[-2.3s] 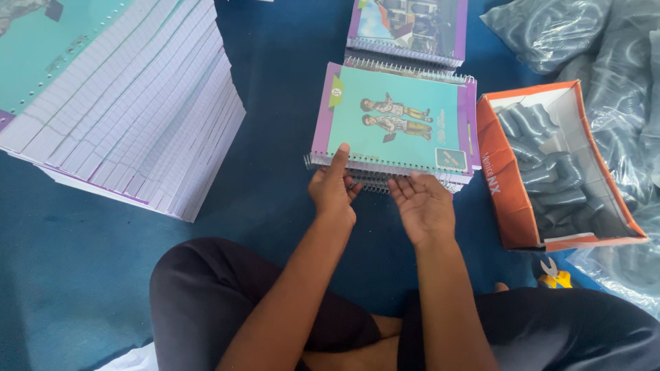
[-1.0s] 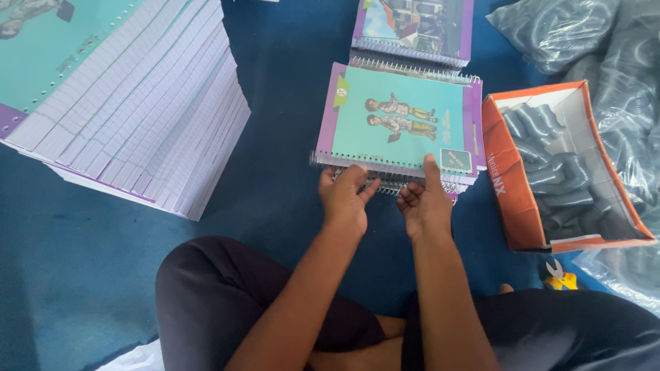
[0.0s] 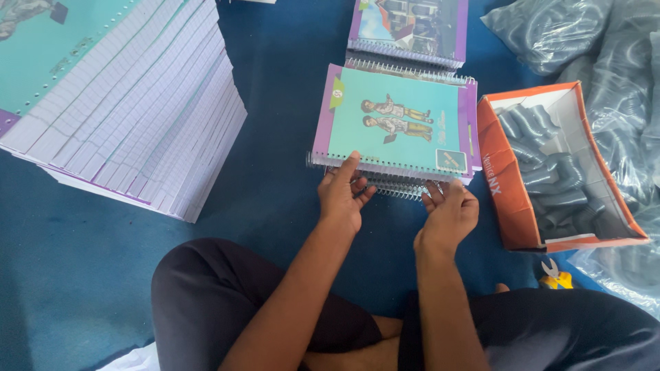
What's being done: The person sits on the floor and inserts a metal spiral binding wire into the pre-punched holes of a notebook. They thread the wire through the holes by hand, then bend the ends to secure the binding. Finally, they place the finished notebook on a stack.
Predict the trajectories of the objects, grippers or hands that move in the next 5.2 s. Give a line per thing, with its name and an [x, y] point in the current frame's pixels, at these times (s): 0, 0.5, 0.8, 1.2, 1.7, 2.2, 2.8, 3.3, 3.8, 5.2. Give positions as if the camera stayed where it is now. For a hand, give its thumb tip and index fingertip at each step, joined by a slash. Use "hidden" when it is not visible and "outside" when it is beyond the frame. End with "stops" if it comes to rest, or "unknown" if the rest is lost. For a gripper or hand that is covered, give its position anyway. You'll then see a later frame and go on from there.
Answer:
left hand: [356, 155]/[352, 164] [327, 158]/[330, 156] [326, 161]/[327, 157] [332, 153]/[332, 158] [317, 155]/[322, 151] [322, 150]/[327, 159] [343, 160]/[339, 157] [353, 151]/[354, 158] [376, 160]/[367, 166] [326, 160]/[327, 156]
right hand: [459, 182]/[451, 184] [459, 170]/[445, 182] [458, 171]/[442, 180] [464, 159]/[434, 162] [428, 163]/[426, 174] [431, 169]/[424, 168] [424, 158]/[419, 174] [424, 169]/[421, 164] [436, 162]/[424, 173] [467, 159]/[441, 182]

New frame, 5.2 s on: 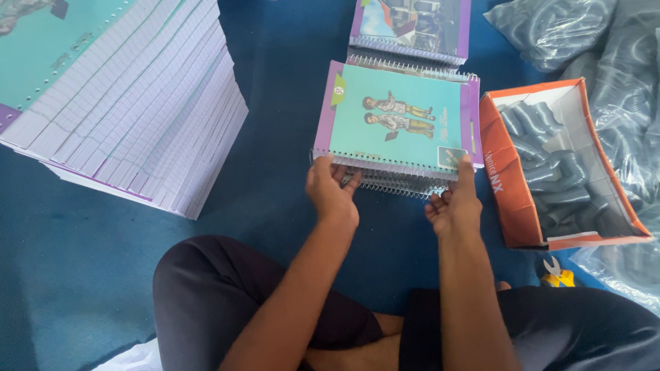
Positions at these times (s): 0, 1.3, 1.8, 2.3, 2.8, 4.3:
right hand: [469, 158]/[443, 180] [444, 156]/[429, 170] [433, 165]/[431, 173] [444, 168]/[434, 167] [448, 167]/[440, 173] [469, 172]/[458, 179]

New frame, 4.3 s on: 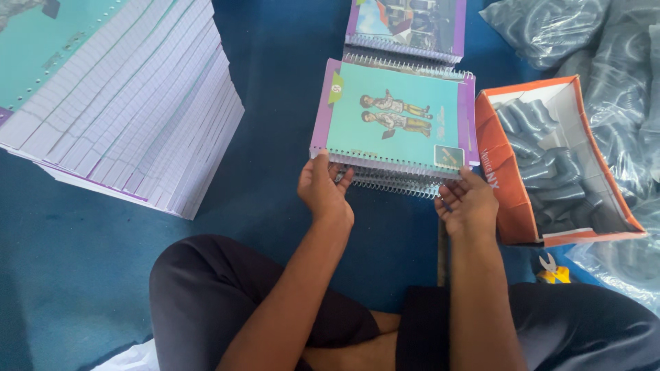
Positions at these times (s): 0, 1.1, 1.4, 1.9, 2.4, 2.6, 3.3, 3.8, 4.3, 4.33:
left hand: [323, 153]/[324, 154] [319, 155]/[322, 151] [319, 156]/[325, 150] [322, 154]/[322, 145] [325, 143]/[324, 161] [328, 148]/[333, 154] [318, 154]/[328, 155] [321, 145]/[329, 158] [361, 171]/[367, 178] [367, 173]/[372, 180]
right hand: [465, 169]/[455, 175] [471, 166]/[451, 166] [465, 165]/[453, 172] [469, 157]/[449, 165] [469, 159]/[446, 161] [452, 167]/[446, 165] [446, 164]/[439, 167] [453, 171]/[444, 169] [449, 172]/[443, 181] [450, 175]/[448, 180]

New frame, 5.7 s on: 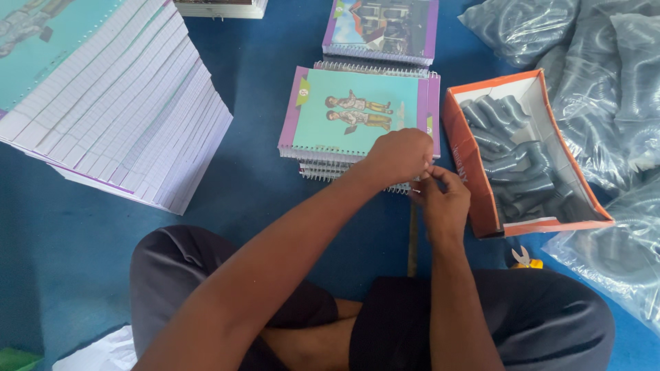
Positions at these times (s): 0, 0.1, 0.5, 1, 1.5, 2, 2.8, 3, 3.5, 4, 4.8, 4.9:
left hand: [424, 172]/[423, 163] [425, 173]/[422, 162] [420, 167]/[418, 155] [424, 174]/[420, 170] [422, 174]/[427, 166] [418, 181]/[427, 167] [416, 183]/[426, 163] [417, 177]/[424, 163] [417, 179]/[425, 165] [417, 178]/[426, 163] [345, 167]/[343, 175] [325, 154]/[334, 165]
right hand: [424, 172]/[424, 168] [424, 172]/[424, 169] [418, 174]/[420, 169] [429, 171]/[423, 169] [432, 174]/[425, 172] [432, 173]/[426, 172] [432, 172]/[426, 171] [435, 173]/[429, 173] [430, 172]/[424, 174] [426, 175]/[420, 174] [435, 159]/[428, 168] [428, 166]/[423, 173]

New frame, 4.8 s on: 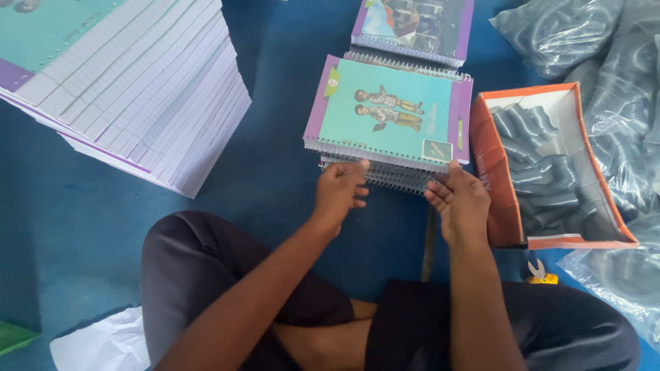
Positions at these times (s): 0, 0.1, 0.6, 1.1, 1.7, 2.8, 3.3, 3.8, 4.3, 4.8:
teal and purple notebook: [384, 111] [383, 114] [372, 118] [351, 146] [345, 188] [340, 170] stops
spiral binding wire: [376, 155] [373, 159] [337, 142] [362, 93] [349, 166] [346, 138] stops
left hand: [363, 163]/[359, 171] [344, 148]/[350, 161] [344, 129]/[338, 115] [353, 124]/[364, 97] [355, 179]/[368, 161] [376, 156]/[380, 134] [411, 161]/[423, 142] [414, 158]/[418, 152] [411, 164]/[409, 159] [405, 182]/[419, 156]
right hand: [456, 163]/[447, 172] [447, 169]/[440, 176] [392, 195]/[384, 202] [434, 179]/[399, 215] [417, 188]/[419, 157] [413, 170]/[414, 159] [416, 168]/[414, 160] [414, 167]/[413, 159] [417, 164]/[415, 160] [426, 161]/[420, 154]

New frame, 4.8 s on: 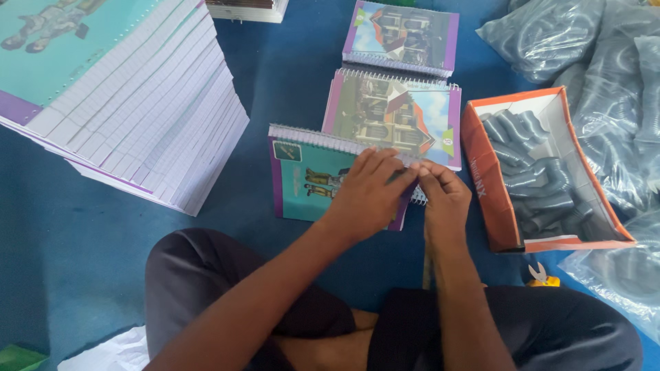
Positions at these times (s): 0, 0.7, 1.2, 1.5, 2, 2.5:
left hand: [403, 191]/[416, 166] [402, 179]/[418, 161] [401, 171]/[421, 152] [402, 170]/[420, 159] [403, 169]/[412, 157] [399, 173]/[409, 136]
right hand: [423, 170]/[417, 163] [427, 167]/[421, 161] [428, 165]/[422, 164] [431, 166]/[425, 167] [422, 165]/[416, 163] [416, 168]/[428, 149]

